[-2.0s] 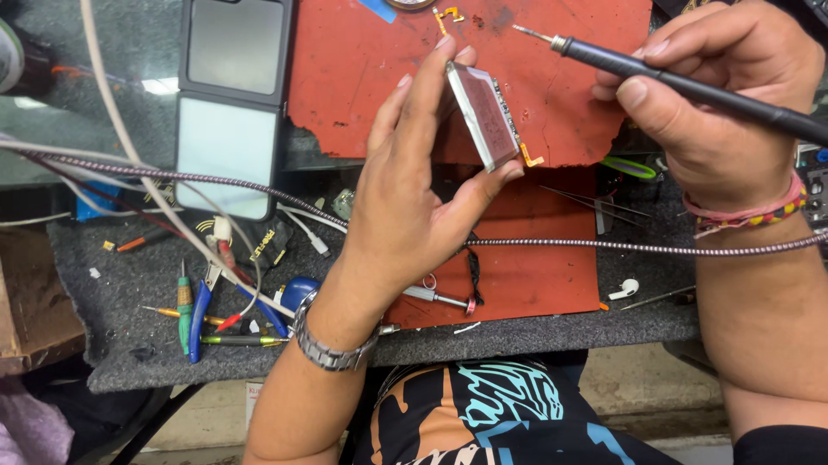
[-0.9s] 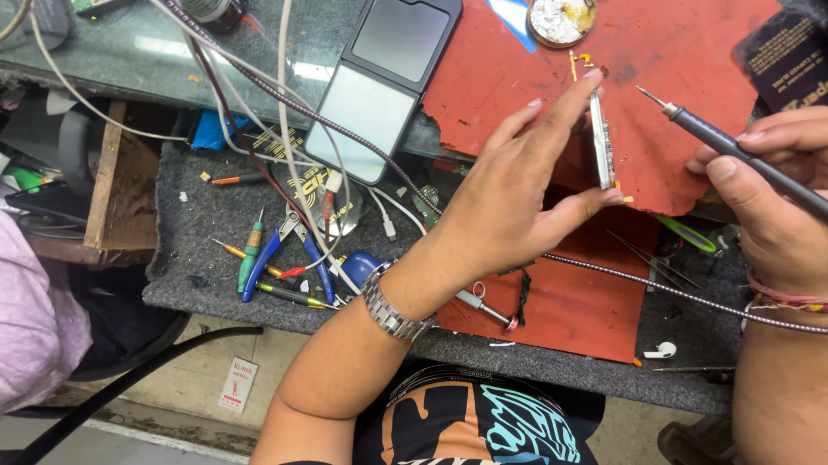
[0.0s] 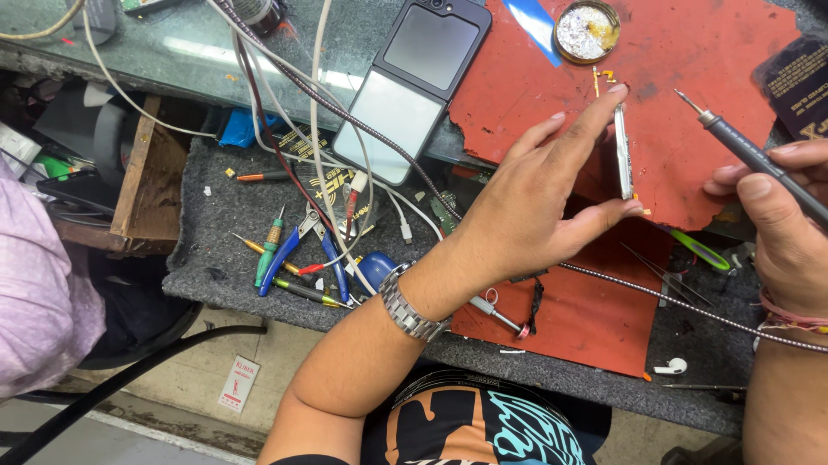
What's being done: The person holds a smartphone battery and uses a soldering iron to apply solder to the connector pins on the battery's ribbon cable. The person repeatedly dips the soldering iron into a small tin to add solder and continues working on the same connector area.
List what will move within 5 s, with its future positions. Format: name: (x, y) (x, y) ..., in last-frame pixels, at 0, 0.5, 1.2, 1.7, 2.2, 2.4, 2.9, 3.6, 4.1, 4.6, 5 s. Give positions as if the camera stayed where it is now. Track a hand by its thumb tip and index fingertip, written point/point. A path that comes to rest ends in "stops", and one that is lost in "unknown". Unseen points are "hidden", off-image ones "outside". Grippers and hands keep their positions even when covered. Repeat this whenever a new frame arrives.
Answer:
gray smartphone battery with orange ribbon cable: (622, 151) (620, 154) (624, 156) (626, 162) (636, 189) (639, 227) (626, 263) (626, 265) (628, 264) (605, 205) (576, 176)
black soldering iron: (771, 172) (767, 181) (781, 143) (787, 106) (822, 178) (802, 216) (778, 250) (771, 246) (775, 244) (776, 234) (782, 232)
left hand: (639, 215)/(608, 93) (630, 217)/(606, 94) (635, 219)/(611, 97) (637, 222)/(614, 101) (632, 248)/(642, 126) (620, 289)/(630, 176) (595, 329)/(609, 211) (599, 329)/(610, 216) (601, 330)/(611, 213) (591, 266)/(590, 129) (571, 232)/(569, 104)
right hand: (752, 182)/(773, 172) (743, 185)/(771, 180) (771, 149)/(779, 138) (720, 77)/(736, 55) (743, 192)/(780, 173) (733, 232)/(782, 198) (692, 278)/(756, 229) (688, 277)/(753, 228) (694, 274)/(756, 231) (727, 237)/(746, 216) (747, 214)/(734, 204)

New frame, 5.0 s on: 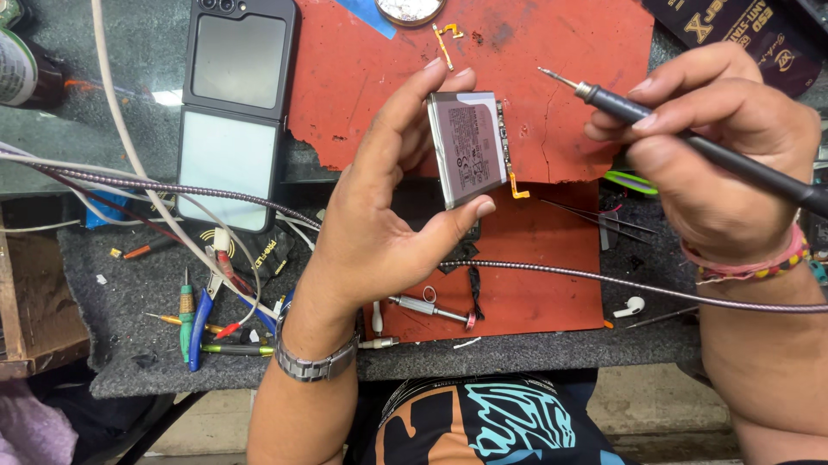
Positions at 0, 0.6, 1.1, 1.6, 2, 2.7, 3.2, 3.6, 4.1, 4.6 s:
black soldering iron: (699, 145) (669, 175) (670, 183) (672, 184) (672, 183) (671, 180) (672, 182) (674, 177) (667, 190) (665, 187)
left hand: (485, 206)/(432, 71) (485, 208)/(424, 72) (482, 210)/(426, 74) (475, 213)/(416, 96) (476, 212)/(417, 95) (484, 214)/(413, 70) stops
right hand: (658, 135)/(645, 125) (591, 168)/(613, 156) (588, 179)/(607, 164) (589, 179)/(604, 163) (588, 177)/(602, 162) (598, 179)/(613, 164) (598, 182)/(614, 167) (596, 176)/(615, 162) (590, 185)/(609, 171) (586, 179)/(603, 166)

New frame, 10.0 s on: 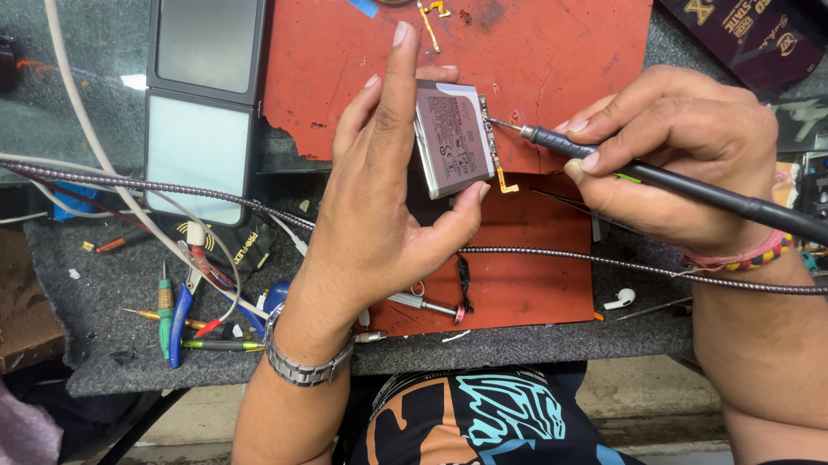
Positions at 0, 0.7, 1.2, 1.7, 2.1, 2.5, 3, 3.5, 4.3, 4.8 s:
black soldering iron: (660, 178) (681, 145) (687, 141) (694, 133) (695, 124) (685, 114) (701, 100) (689, 236) (674, 242) (665, 251)
small round yellow solder tin: outside outside outside outside outside outside (418, 12) (498, 241) (477, 234) (475, 228)
left hand: (475, 193)/(394, 45) (474, 195)/(389, 47) (482, 198)/(396, 51) (466, 183)/(398, 51) (438, 156)/(362, 33) (388, 28)/outside (413, 48)/outside (494, 284)/(431, 125) (445, 274)/(481, 188) (448, 274)/(479, 183)
right hand: (580, 170)/(595, 158) (610, 137)/(637, 131) (611, 132)/(642, 122) (621, 119)/(657, 108) (619, 111)/(650, 93) (609, 100)/(640, 82) (630, 96)/(664, 70) (624, 251)/(658, 225) (629, 251)/(664, 219) (618, 248)/(652, 220)

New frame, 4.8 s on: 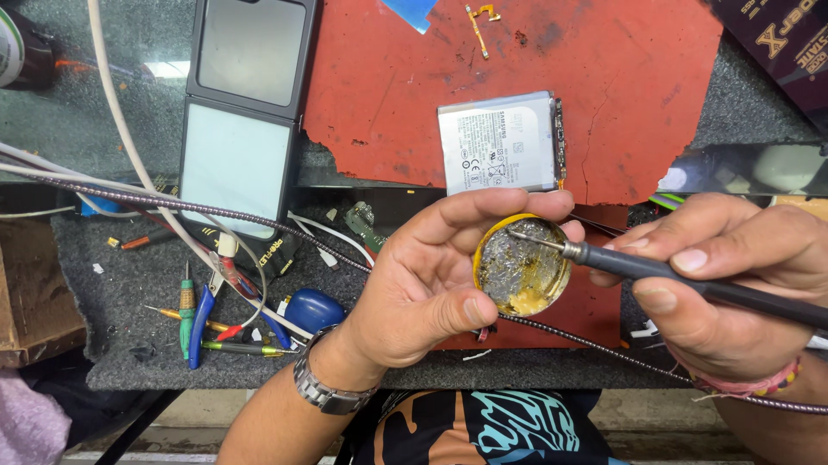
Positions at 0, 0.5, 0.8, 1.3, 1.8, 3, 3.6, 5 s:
small round yellow solder tin: (523, 265) (521, 270) (523, 270) (520, 262) (525, 270) (520, 265) (511, 251) (512, 247)
left hand: (483, 301)/(515, 205) (487, 307)/(524, 213) (484, 306)/(525, 207) (492, 305)/(504, 172) (494, 310)/(485, 150) (486, 301)/(489, 149) (486, 301)/(467, 138) (496, 301)/(457, 134)
right hand: (653, 279)/(694, 254) (652, 279)/(693, 257) (649, 277)/(687, 258) (650, 279)/(689, 256) (649, 281)/(680, 260) (661, 279)/(686, 254) (646, 263)/(681, 244) (642, 265)/(674, 251)

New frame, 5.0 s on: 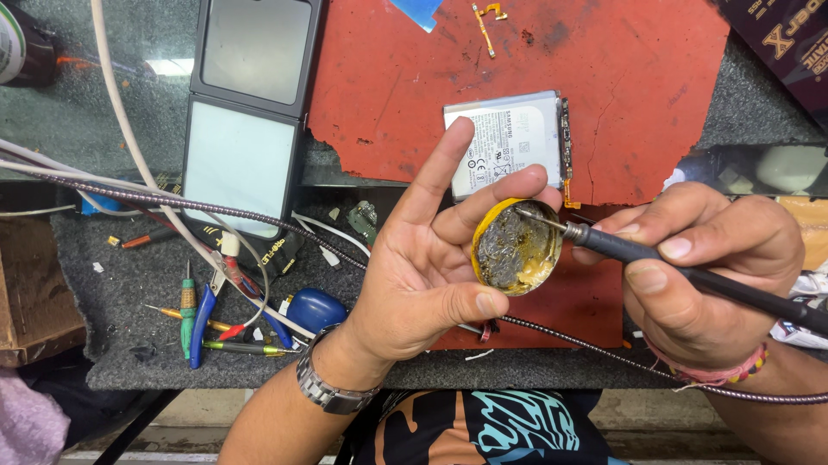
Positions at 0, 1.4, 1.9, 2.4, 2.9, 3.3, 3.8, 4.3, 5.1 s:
black soldering iron: (701, 279) (700, 274) (697, 277) (700, 276) (700, 274) (698, 280) (715, 258) (742, 204) (731, 220)
small round yellow solder tin: (517, 247) (521, 252) (521, 256) (527, 265) (524, 264) (524, 273) (459, 201) (415, 112) (394, 113)
left hand: (500, 300)/(460, 133) (499, 303)/(460, 134) (509, 316)/(512, 202) (506, 323)/(514, 222) (503, 321)/(507, 207) (507, 325)/(408, 118) (476, 259)/(272, 111) (412, 175)/(276, 140) (494, 210)/(442, 147)
right hand: (645, 265)/(677, 251) (643, 264)/(674, 248) (644, 270)/(675, 258) (648, 272)/(676, 256) (645, 269)/(678, 255) (640, 279)/(673, 263) (677, 266)/(696, 247) (679, 188)/(729, 174) (652, 185)/(704, 187)

